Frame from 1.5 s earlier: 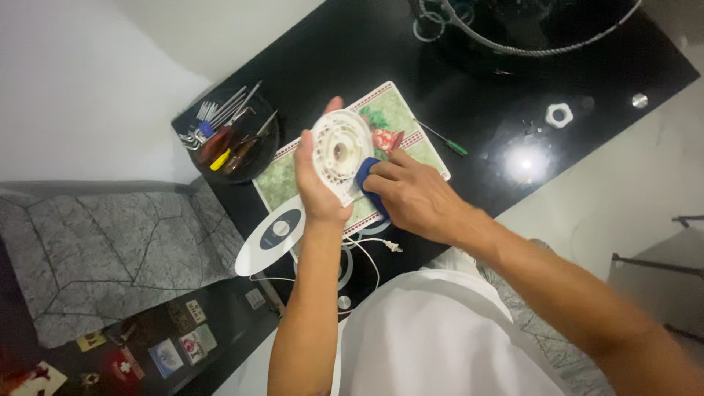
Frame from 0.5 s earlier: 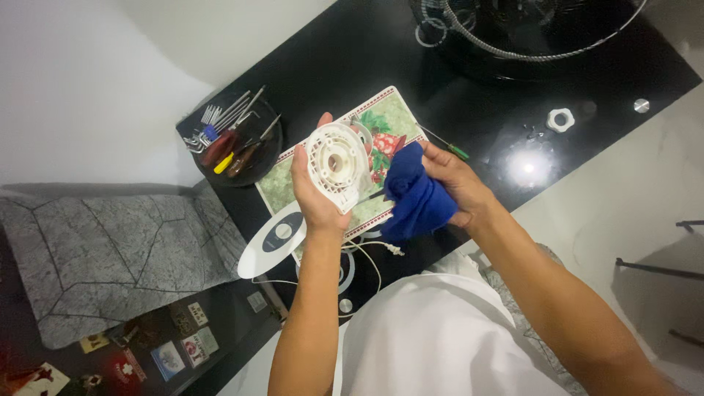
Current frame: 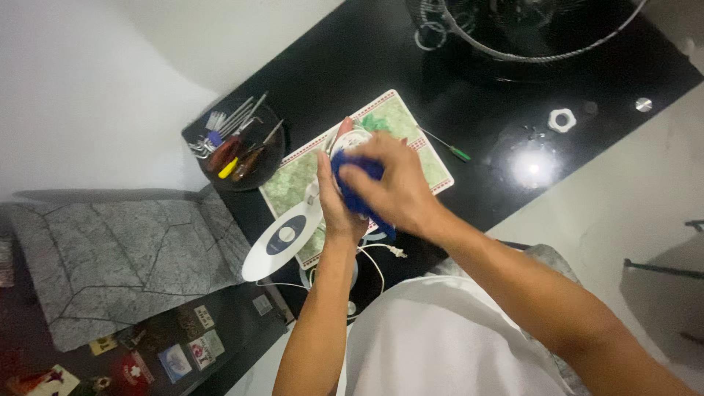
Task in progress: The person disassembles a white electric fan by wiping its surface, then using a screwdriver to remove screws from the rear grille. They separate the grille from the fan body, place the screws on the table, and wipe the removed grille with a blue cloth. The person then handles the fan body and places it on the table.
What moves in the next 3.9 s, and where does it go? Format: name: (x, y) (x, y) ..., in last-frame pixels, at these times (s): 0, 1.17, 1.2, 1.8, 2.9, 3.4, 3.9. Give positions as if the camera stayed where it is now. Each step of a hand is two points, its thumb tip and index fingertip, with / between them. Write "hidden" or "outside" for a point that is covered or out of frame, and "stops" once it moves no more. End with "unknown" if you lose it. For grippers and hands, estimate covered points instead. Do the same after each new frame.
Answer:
round white perforated fan grille: (350, 154) (340, 177) (342, 176) (341, 162) (331, 168) (346, 166) (354, 172)
blue cloth: (357, 185) (386, 174) (376, 152) (356, 213) (402, 223) (375, 208) (404, 216)
left hand: (321, 160)/(349, 126) (300, 163)/(337, 132) (302, 163)/(341, 133) (302, 156)/(327, 120) (281, 154)/(325, 115) (305, 151)/(335, 116) (285, 160)/(333, 116)
right hand: (346, 177)/(349, 161) (359, 168)/(366, 152) (359, 159)/(365, 139) (347, 209)/(344, 197) (392, 219)/(389, 203) (357, 235)/(355, 189) (392, 183)/(383, 172)

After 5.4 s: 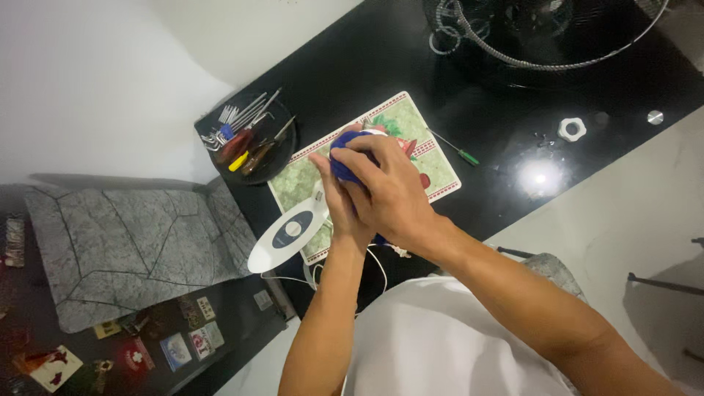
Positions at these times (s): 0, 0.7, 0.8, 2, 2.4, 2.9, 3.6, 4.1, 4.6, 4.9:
round white perforated fan grille: (368, 133) (357, 170) (357, 173) (510, 178) (522, 167) (523, 162) (510, 161) stops
blue cloth: (349, 160) (388, 192) (399, 188) (577, 202) (581, 180) (560, 177) (561, 189) (488, 190) (465, 193) (464, 194)
white electric fan body: (311, 208) (311, 208) (311, 208) (311, 208) (311, 208) (311, 208) (311, 208) (311, 208) (318, 132) (320, 126)
left hand: (306, 159)/(356, 133) (299, 162)/(343, 136) (297, 161)/(341, 136) (495, 162)/(495, 153) (502, 163)/(503, 146) (502, 157)/(499, 148) (504, 161)/(495, 142) (349, 192)/(304, 159) (339, 179)/(322, 177) (341, 176)/(327, 174)
right hand: (347, 184)/(339, 157) (392, 214)/(370, 192) (403, 202)/(384, 181) (531, 196)/(521, 200) (540, 178)/(541, 183) (535, 177)/(547, 176) (544, 188)/(546, 190) (478, 191)/(480, 189) (475, 206)/(480, 191) (473, 201)/(478, 186)

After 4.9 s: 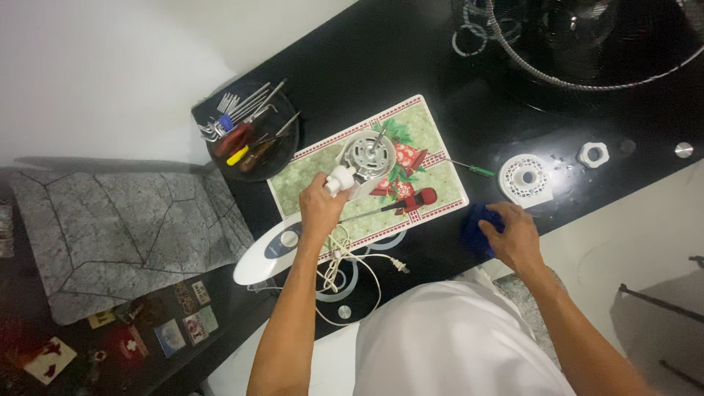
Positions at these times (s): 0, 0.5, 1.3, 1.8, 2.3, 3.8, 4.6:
white electric fan body: (341, 179) (339, 194) (360, 188) (359, 199) (366, 201) (366, 195) (373, 207)
left hand: (349, 187)/(334, 184) (337, 198)/(334, 191) (331, 184)/(345, 165) (316, 186)/(357, 164) (335, 187)/(351, 178) (329, 162)/(347, 161) (392, 173)/(368, 172)
right hand: (483, 223)/(490, 207) (433, 209)/(432, 182) (384, 201)/(411, 152) (364, 217)/(387, 153) (377, 223)/(401, 164) (398, 239)/(413, 165) (388, 231)/(415, 192)

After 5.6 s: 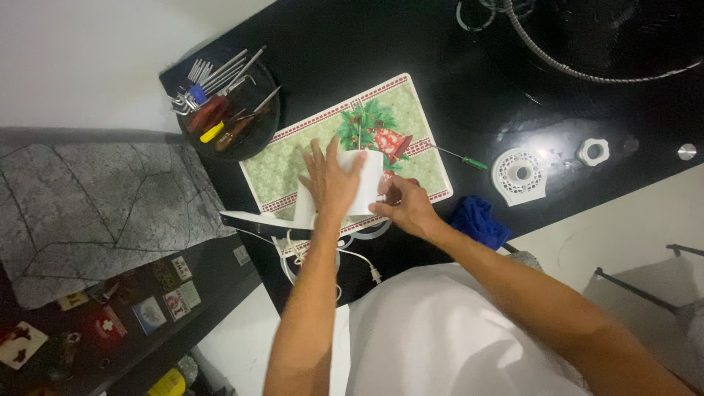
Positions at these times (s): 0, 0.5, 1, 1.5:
white electric fan body: (339, 189) (330, 181) stops
left hand: (367, 156)/(334, 135) (377, 167)/(332, 139) (375, 169)/(333, 138) (348, 151)/(337, 142)
right hand: (373, 210)/(384, 195) (374, 193)/(384, 192) (367, 201)/(377, 193) (351, 196)/(358, 187)

